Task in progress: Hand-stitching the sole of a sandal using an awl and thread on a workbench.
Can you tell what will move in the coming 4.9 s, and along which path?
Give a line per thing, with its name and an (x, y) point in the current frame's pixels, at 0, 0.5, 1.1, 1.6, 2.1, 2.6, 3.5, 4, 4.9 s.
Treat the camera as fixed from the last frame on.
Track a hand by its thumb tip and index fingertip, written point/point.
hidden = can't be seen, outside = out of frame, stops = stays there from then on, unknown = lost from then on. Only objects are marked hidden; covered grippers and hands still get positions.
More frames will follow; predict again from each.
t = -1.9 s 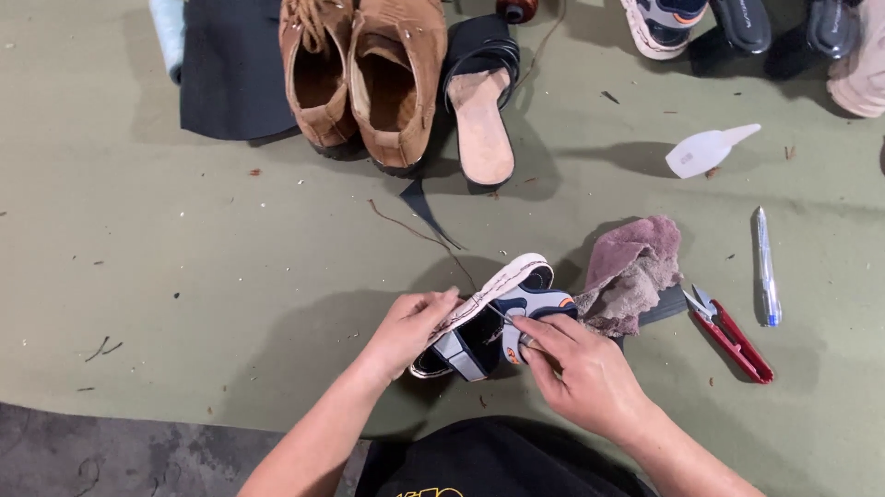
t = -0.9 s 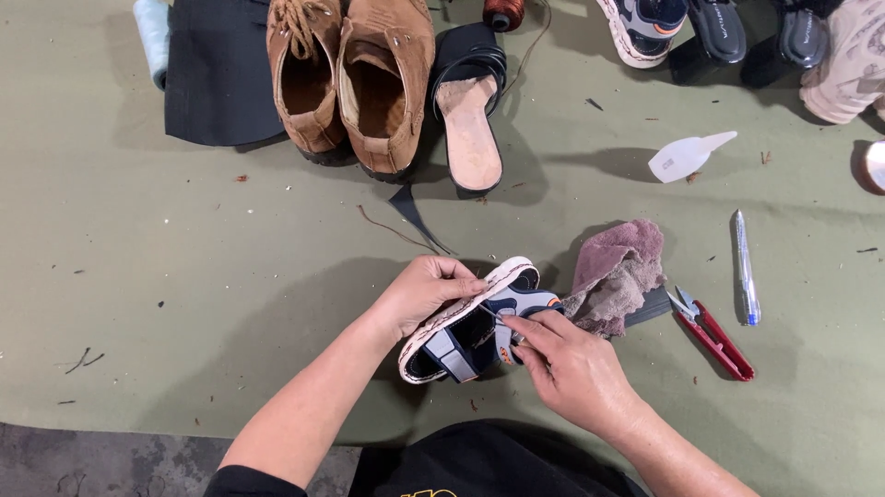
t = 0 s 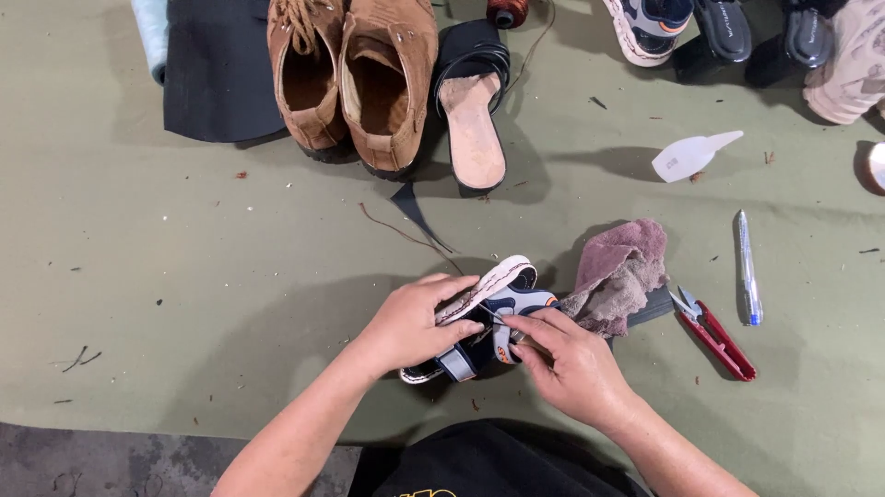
wooden-handled awl: (514, 331) (510, 335) (513, 346) (501, 336) (510, 342) (529, 357) (519, 344) (513, 338) (507, 333)
length of brown stitching thread: (418, 240) (418, 240) (418, 240) (418, 240) (418, 240) (399, 272) (438, 271) (440, 269) (448, 285)
left hand: (480, 327)/(477, 279) (458, 310)/(469, 310) (455, 308)/(462, 293) (453, 304)/(455, 288) (457, 302)/(464, 296) (446, 301)/(446, 285) (457, 287)/(452, 297) (449, 292)/(450, 302) (451, 296)/(443, 300)
right hand: (520, 345)/(506, 319) (512, 348)/(500, 321) (515, 356)/(501, 333) (515, 351)/(499, 330) (512, 354)/(499, 331) (528, 364)/(518, 342) (515, 350)/(499, 330) (509, 348)/(499, 322) (511, 343)/(498, 318)

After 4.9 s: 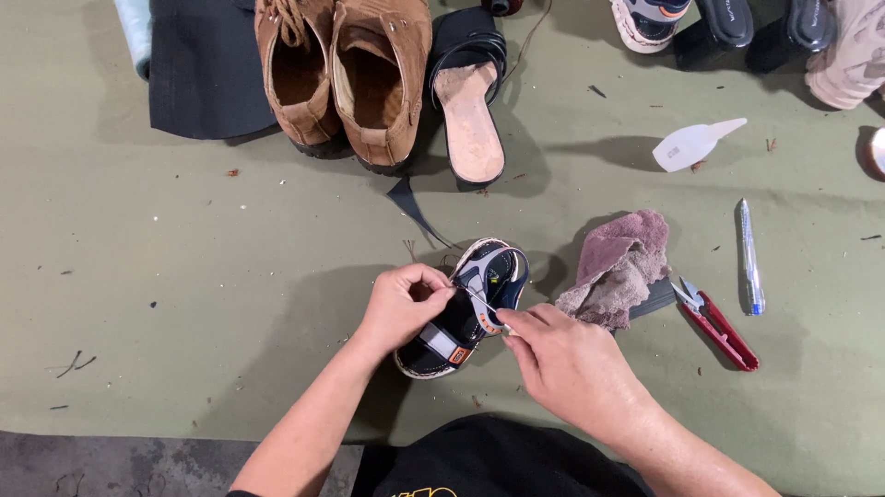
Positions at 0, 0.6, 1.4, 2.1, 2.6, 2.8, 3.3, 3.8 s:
navy and grey child's sandal: (463, 309) (463, 310) (477, 315) (492, 329) (493, 331) (493, 330) (496, 329) (503, 282)
wooden-handled awl: (509, 329) (517, 320) (557, 322) (556, 320) hidden hidden hidden hidden
length of brown stitching thread: (448, 280) (447, 281) (451, 290) (466, 306) (475, 307) (484, 310) (475, 304) (461, 251)
left hand: (451, 292)/(443, 296) (445, 294)/(444, 303) (449, 296)/(467, 292) (470, 313)/(480, 303) (474, 315)/(482, 307) (478, 319)/(483, 309) (463, 300)/(463, 302) (543, 346)/(539, 353)
right hand: (513, 339)/(499, 313) (520, 332)/(508, 302) (506, 351)/(492, 331) (533, 345)/(526, 349) (511, 334)/(498, 343) (502, 310)/(497, 313) (507, 322)/(508, 321) (516, 354)/(497, 316)

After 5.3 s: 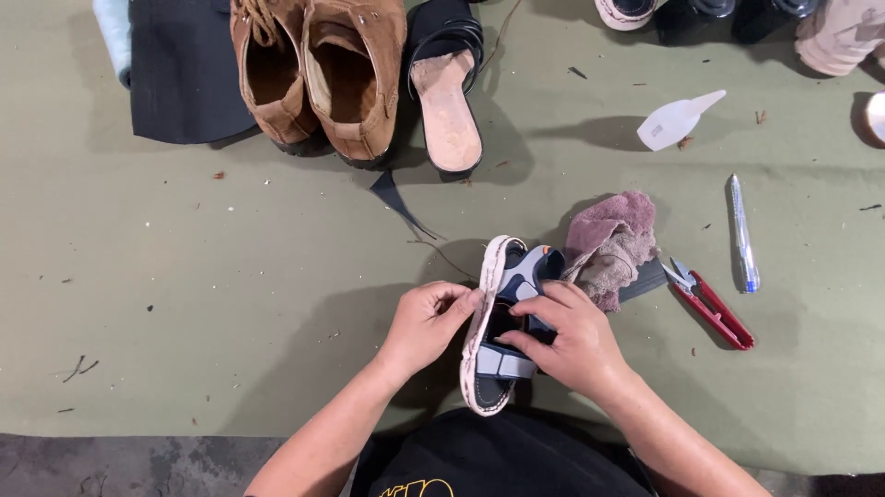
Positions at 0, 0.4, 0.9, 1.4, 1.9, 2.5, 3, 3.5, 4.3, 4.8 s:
navy and grey child's sandal: (503, 324) (500, 323) (499, 323) (498, 323) (494, 322) (495, 322) (491, 320) (488, 319) (482, 324) (486, 327)
length of brown stitching thread: (459, 271) (459, 274) (463, 293) (438, 284) (447, 286) (408, 273) (453, 287) (454, 296) (454, 300) (441, 289)
left hand: (480, 293)/(479, 299) (470, 286)/(468, 292) (430, 262)/(435, 273) (388, 245)/(391, 256) (429, 279)/(429, 283) (468, 314)/(465, 322) (456, 265)/(458, 279) (451, 259)/(452, 271) (451, 261)/(450, 273) (379, 251)/(382, 259)
right hand: (505, 328)/(515, 313) (502, 324)/(505, 310) (509, 322)/(513, 323) (508, 321)/(511, 323) (507, 328)/(511, 328) (503, 326)/(509, 326) (501, 328)/(506, 329) (500, 329)/(505, 334) (523, 335)/(525, 348) (523, 345)/(527, 356)

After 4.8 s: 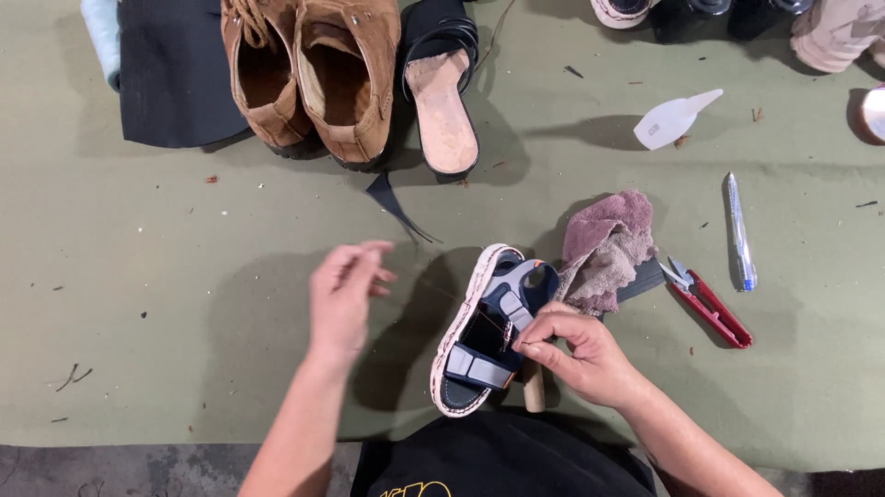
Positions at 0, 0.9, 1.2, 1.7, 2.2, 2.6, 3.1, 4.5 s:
navy and grey child's sandal: (485, 329) (473, 296) (476, 291) stops
wooden-handled awl: (532, 377) (532, 377) (532, 377) (532, 377) (578, 356) (541, 319) (515, 292) (526, 295)
length of brown stitching thread: (440, 290) (363, 280) (359, 281) stops
left hand: (376, 252)/(380, 260) (447, 279)/(427, 303) (476, 274)/(442, 294) stops
right hand: (523, 346)/(527, 357) (489, 362)/(490, 360) (480, 355)/(485, 349) (532, 326)/(549, 328) (562, 356)/(565, 338) (539, 323)/(525, 288) (521, 306)/(507, 278) (527, 307)/(513, 287)

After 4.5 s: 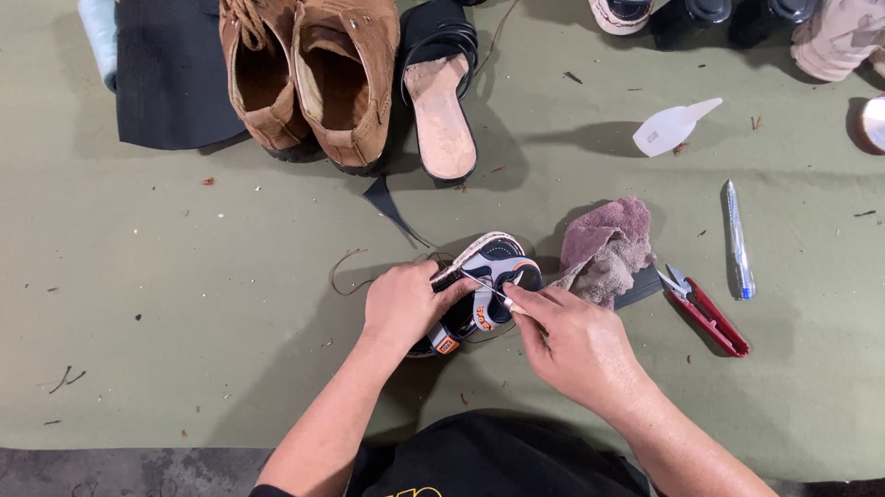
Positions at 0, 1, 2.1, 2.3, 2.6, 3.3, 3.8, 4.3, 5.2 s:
navy and grey child's sandal: (473, 295) (473, 296) (470, 293) (470, 293) (470, 295) (473, 296) (470, 295) (470, 293) (457, 311)
wooden-handled awl: (517, 309) (512, 309) (485, 281) (486, 281) (498, 302) (491, 312) (496, 311) (480, 309) (507, 327)
left hand: (476, 284)/(435, 296) (474, 283)/(435, 297) (470, 288)/(432, 293) (469, 289)/(430, 293) (467, 287)/(431, 297) (449, 283)/(434, 301) (445, 288)/(430, 287) (445, 286)/(431, 304) (450, 258)/(448, 267)
right hand: (521, 315)/(507, 295) (515, 319)/(503, 297) (501, 310)/(488, 286) (499, 311)/(486, 285) (497, 313)/(488, 286) (495, 325)/(482, 293) (492, 314)/(477, 291) (490, 322)/(477, 294) (506, 325)/(492, 297)

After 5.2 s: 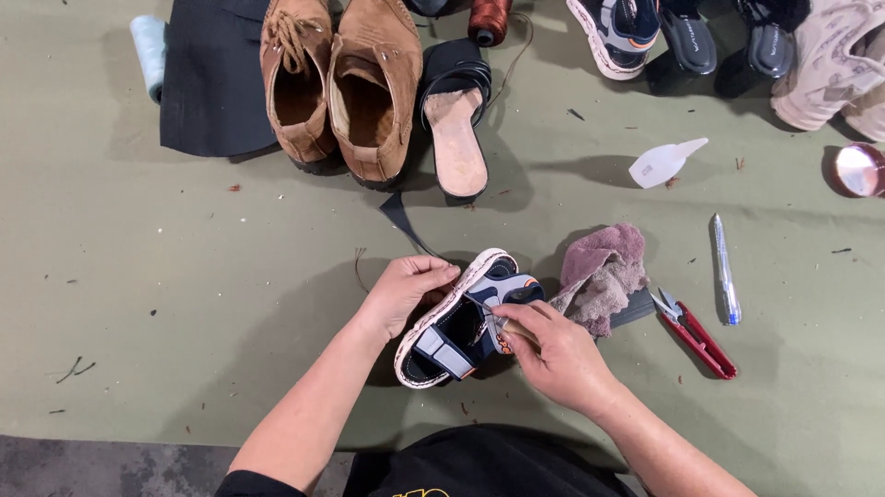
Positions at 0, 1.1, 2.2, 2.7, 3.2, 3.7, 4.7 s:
length of brown stitching thread: (365, 284) (370, 279) (381, 274) stops
left hand: (459, 270)/(457, 278) (468, 259)/(463, 270) (475, 322)/(457, 269) (451, 301)/(439, 316) (448, 301)/(444, 312) (448, 300)/(438, 317) (454, 299)/(441, 318)
right hand: (510, 335)/(497, 309) (507, 336)/(496, 311) (508, 337)/(497, 310) (503, 339)/(492, 312) (507, 342)/(492, 323) (507, 350)/(497, 320) (516, 354)/(503, 320)

